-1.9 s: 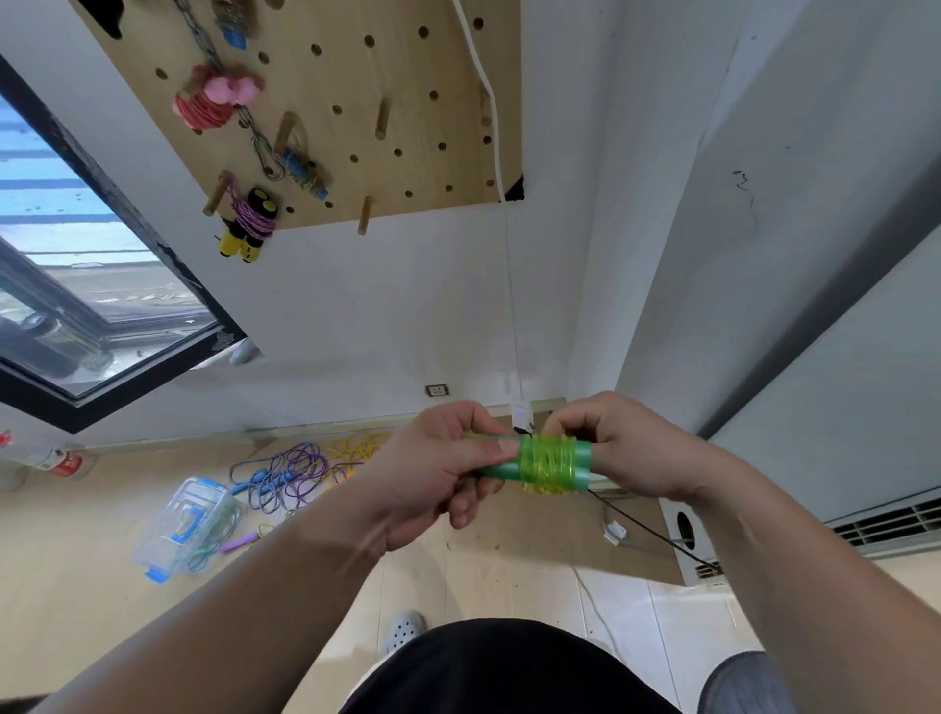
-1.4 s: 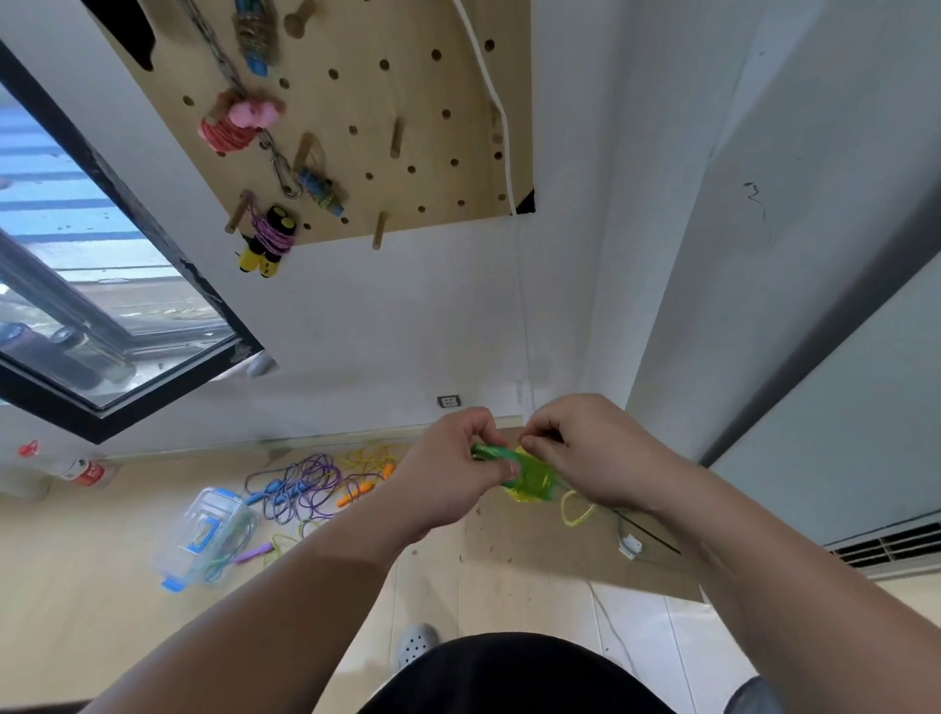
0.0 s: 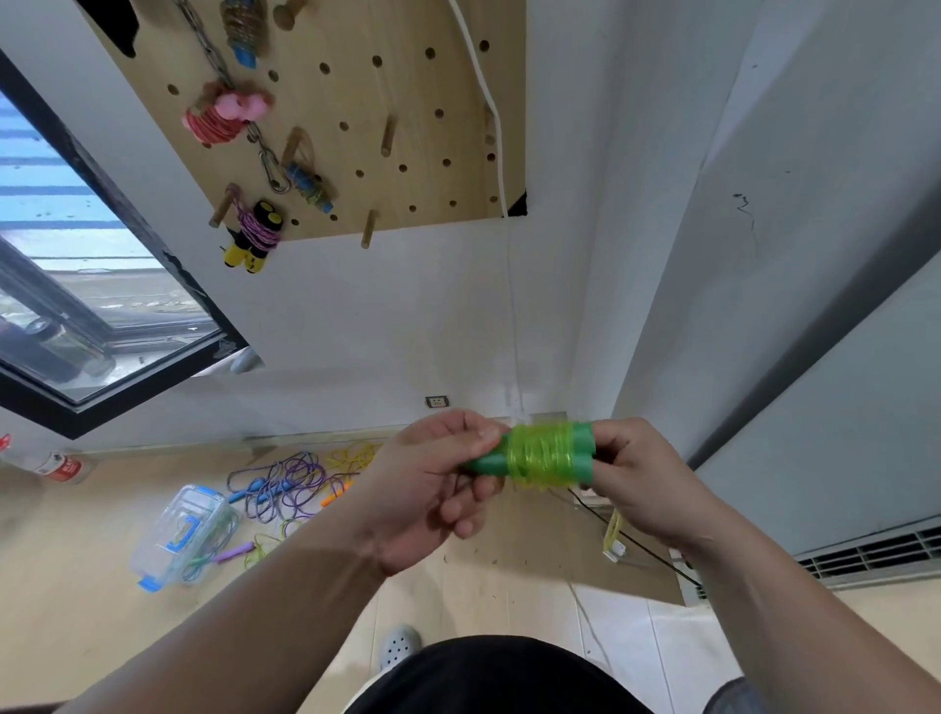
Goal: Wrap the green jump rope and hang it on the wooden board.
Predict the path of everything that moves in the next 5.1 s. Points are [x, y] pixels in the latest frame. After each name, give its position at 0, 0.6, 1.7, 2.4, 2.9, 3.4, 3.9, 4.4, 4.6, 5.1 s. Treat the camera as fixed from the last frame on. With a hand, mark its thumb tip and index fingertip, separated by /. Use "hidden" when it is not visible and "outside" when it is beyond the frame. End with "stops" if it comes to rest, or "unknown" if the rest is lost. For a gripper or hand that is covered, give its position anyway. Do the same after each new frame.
green jump rope with green handles: [540, 453] [528, 465] [553, 376] [543, 418] [544, 379] [545, 379] [527, 451] [533, 449] [518, 435] [491, 462]
left hand: [510, 445]/[505, 448] [516, 454]/[502, 450] [521, 387]/[518, 386] [511, 418]/[531, 430] [499, 398]/[508, 410] [510, 401]/[539, 419] [468, 468]/[556, 406] [531, 468]/[541, 422] [538, 451]/[529, 453] [492, 421]/[507, 454]
right hand: [551, 467]/[547, 471] [532, 431]/[535, 449] [560, 423]/[570, 442] [533, 452]/[528, 428] [547, 412]/[539, 425] [550, 409]/[536, 417] [531, 453]/[550, 465] [549, 416]/[528, 437] [551, 422]/[536, 430] [519, 451]/[516, 460]

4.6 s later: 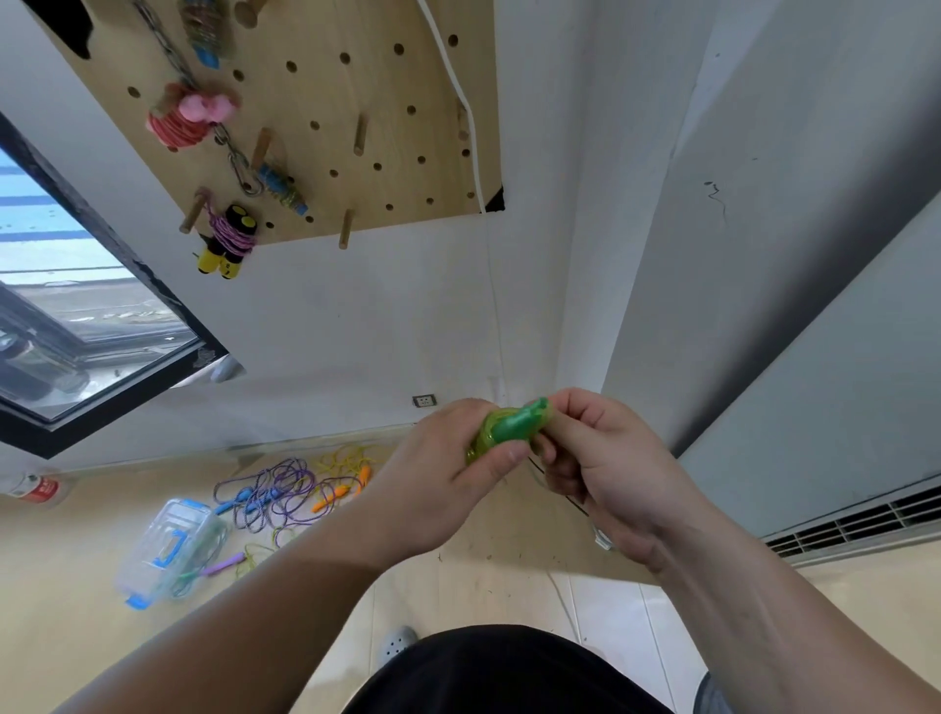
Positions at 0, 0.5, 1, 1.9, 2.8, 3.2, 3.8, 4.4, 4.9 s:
green jump rope with green handles: [504, 430] [479, 458] [499, 504] [501, 489] [485, 464] [478, 473] [475, 473] [491, 450] [511, 469]
left hand: [524, 445]/[516, 447] [477, 418]/[494, 450] [496, 448]/[510, 490] [519, 457]/[512, 494] [495, 447]/[496, 462] [490, 429]/[494, 448] [476, 423]/[492, 438] [461, 409]/[473, 423] [500, 443]/[493, 450]
right hand: [536, 416]/[522, 424] [505, 446]/[503, 455] [506, 454]/[523, 460] [519, 442]/[528, 445] [497, 430]/[493, 427] [519, 427]/[513, 418] [501, 427]/[490, 446] [505, 431]/[529, 415] [513, 457]/[513, 422]

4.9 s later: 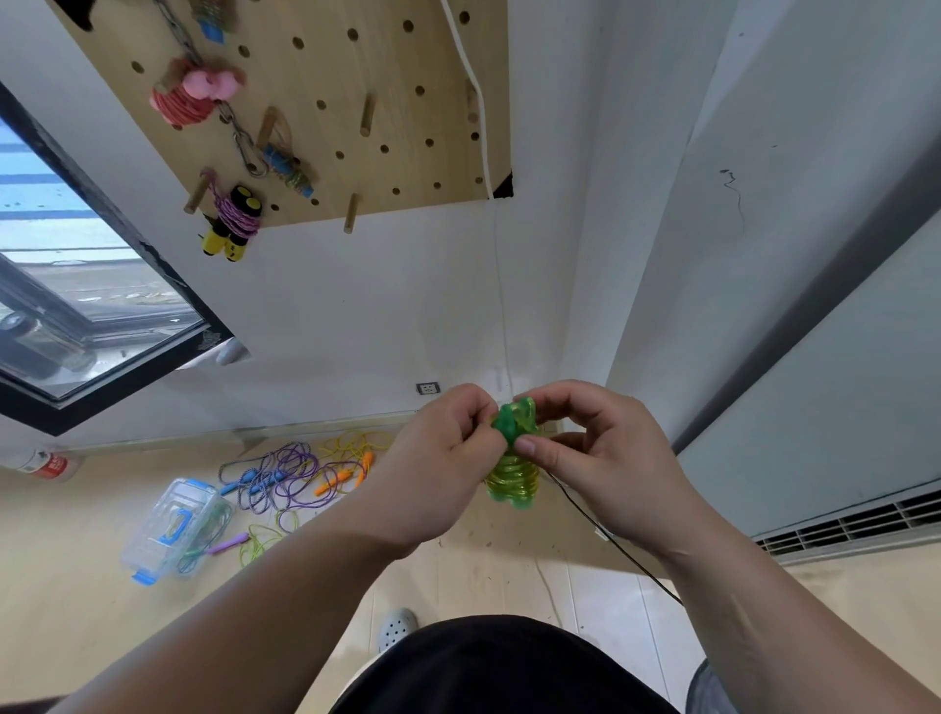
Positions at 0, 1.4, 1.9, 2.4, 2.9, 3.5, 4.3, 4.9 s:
green jump rope with green handles: [512, 459] [519, 445] [501, 421] [343, 362] [186, 318] [239, 237] [263, 48] [305, 124]
left hand: [502, 432]/[495, 439] [468, 415]/[490, 424] [460, 396]/[477, 410] [335, 351]/[346, 362] [184, 305]/[179, 310] [226, 223]/[231, 225] [243, 20]/[250, 33] [298, 114]/[299, 114]
right hand: [515, 447]/[515, 412] [512, 426]/[519, 420] [500, 398]/[496, 371] [306, 332]/[331, 315] [201, 304]/[170, 290] [243, 222]/[238, 226] [263, 19]/[266, 32] [314, 101]/[315, 113]

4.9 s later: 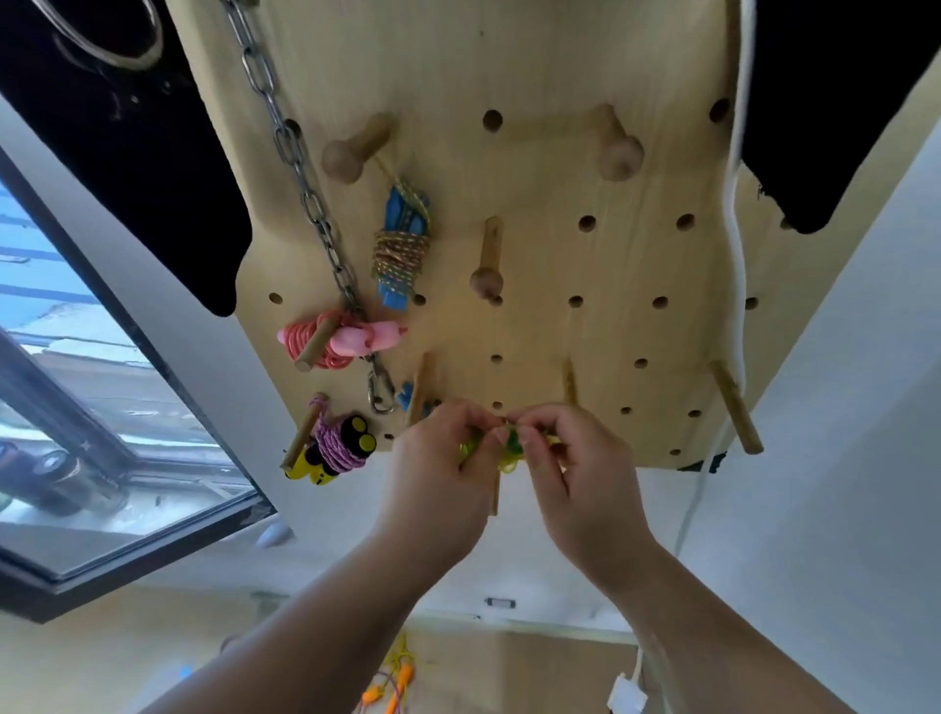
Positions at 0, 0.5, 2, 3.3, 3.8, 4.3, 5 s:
green jump rope with green handles: [504, 449] [499, 546] [488, 532] [468, 507] [474, 502] [483, 467] [490, 473]
left hand: [493, 427]/[500, 437] [495, 534]/[497, 536] [477, 509]/[480, 516] [480, 515]/[483, 506] [473, 502]/[484, 495] [475, 465]/[485, 460] [478, 467]/[480, 466]
right hand: [529, 424]/[517, 423] [513, 527]/[505, 529] [500, 505]/[499, 512] [499, 486]/[499, 487] [503, 495]/[506, 499] [509, 455]/[519, 462] [500, 457]/[503, 459]

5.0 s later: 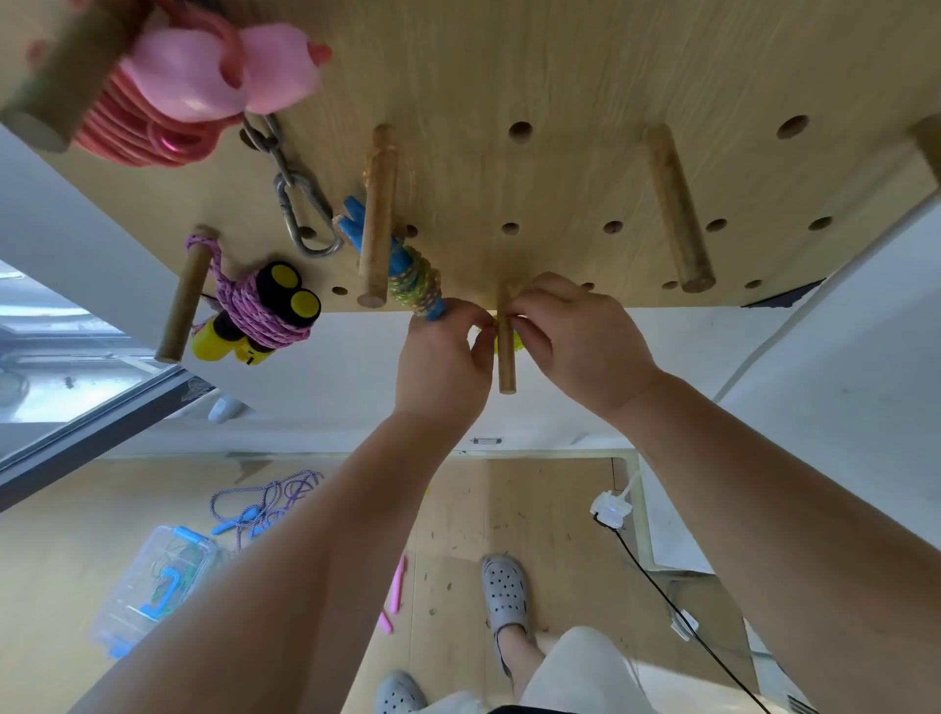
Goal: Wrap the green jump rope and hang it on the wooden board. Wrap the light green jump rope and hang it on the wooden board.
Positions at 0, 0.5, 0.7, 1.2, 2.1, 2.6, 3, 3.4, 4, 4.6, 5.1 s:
light green jump rope with lilac handles: hidden hidden hidden [307, 621] [307, 621] [307, 621] [303, 625] [322, 646] [315, 643] [299, 626] [236, 600]
left hand: [481, 328]/[483, 327] [475, 310]/[473, 312] [468, 322]/[467, 319] [289, 535]/[284, 539] [147, 660]/[142, 670] [209, 656]/[201, 649] [239, 640]/[235, 597] [248, 655]/[240, 627] [236, 658]/[228, 656] [225, 639]/[223, 639] [115, 650]/[100, 672]
right hand: [516, 313]/[517, 315] [525, 291]/[533, 306] [536, 303]/[533, 309] [443, 496]/[446, 494] [235, 614]/[251, 604] [250, 623]/[262, 609] [270, 630]/[269, 602] [280, 647]/[286, 617] [279, 638]/[278, 624] [240, 629]/[249, 618] [142, 625]/[155, 616]

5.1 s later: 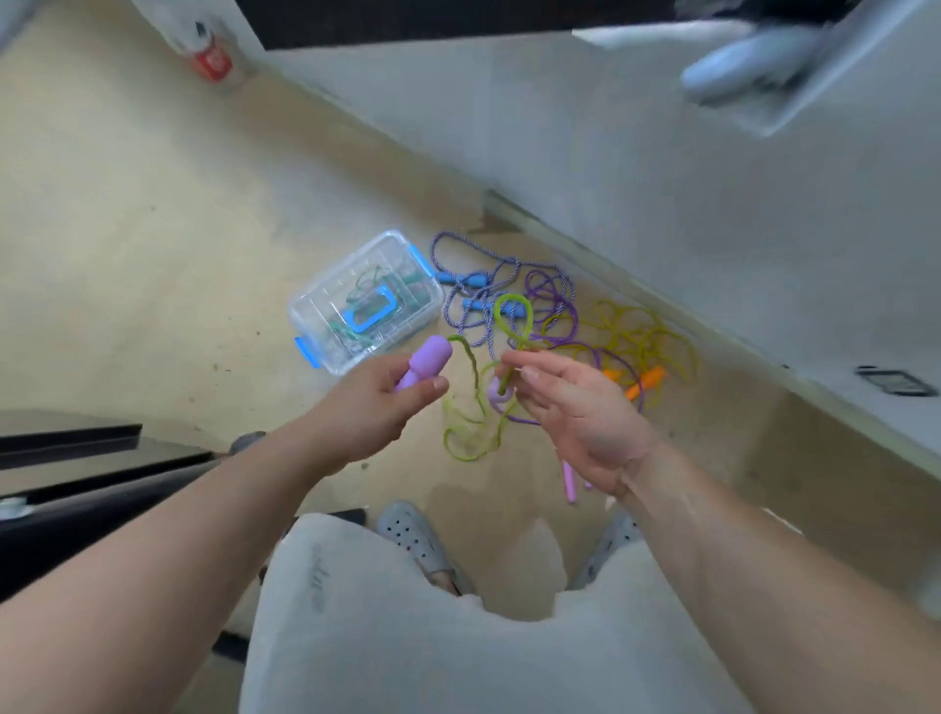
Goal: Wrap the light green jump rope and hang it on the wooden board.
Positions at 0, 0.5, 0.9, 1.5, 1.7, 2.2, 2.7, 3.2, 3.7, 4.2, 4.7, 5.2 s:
light green jump rope with lilac handles: [468, 380] [603, 452] [908, 623] outside outside outside outside outside outside outside outside outside

